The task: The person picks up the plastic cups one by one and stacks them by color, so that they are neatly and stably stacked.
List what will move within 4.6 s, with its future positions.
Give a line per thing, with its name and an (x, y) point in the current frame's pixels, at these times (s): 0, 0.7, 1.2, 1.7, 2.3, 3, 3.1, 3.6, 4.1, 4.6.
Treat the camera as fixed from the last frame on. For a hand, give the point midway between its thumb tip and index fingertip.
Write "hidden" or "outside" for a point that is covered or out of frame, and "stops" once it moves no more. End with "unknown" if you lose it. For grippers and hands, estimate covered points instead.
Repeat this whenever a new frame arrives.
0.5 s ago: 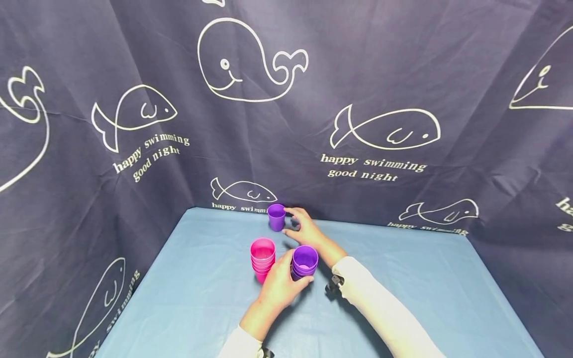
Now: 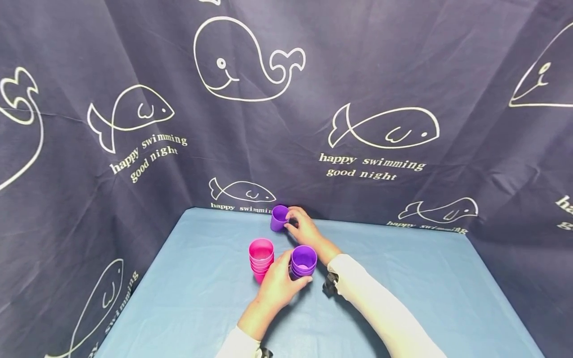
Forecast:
purple plastic cup: (279, 218) (289, 224) (297, 223) (304, 226) (307, 223) (305, 229) (306, 231) (307, 237) (307, 241) (307, 243)
right hand: (291, 223) (294, 223) (301, 223) (308, 218) (312, 212) (309, 217) (309, 218) (311, 224) (309, 229) (310, 235)

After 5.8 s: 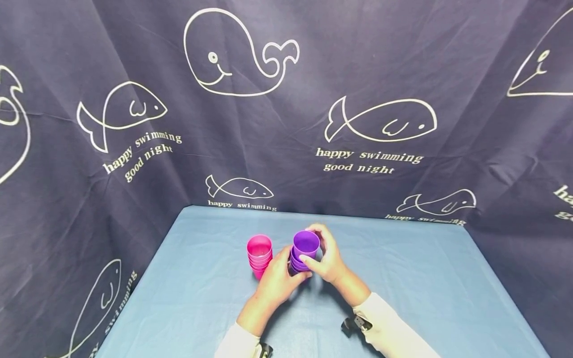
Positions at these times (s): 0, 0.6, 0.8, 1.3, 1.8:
left hand: (310, 262) (310, 260) (309, 260) (309, 259) (307, 251)

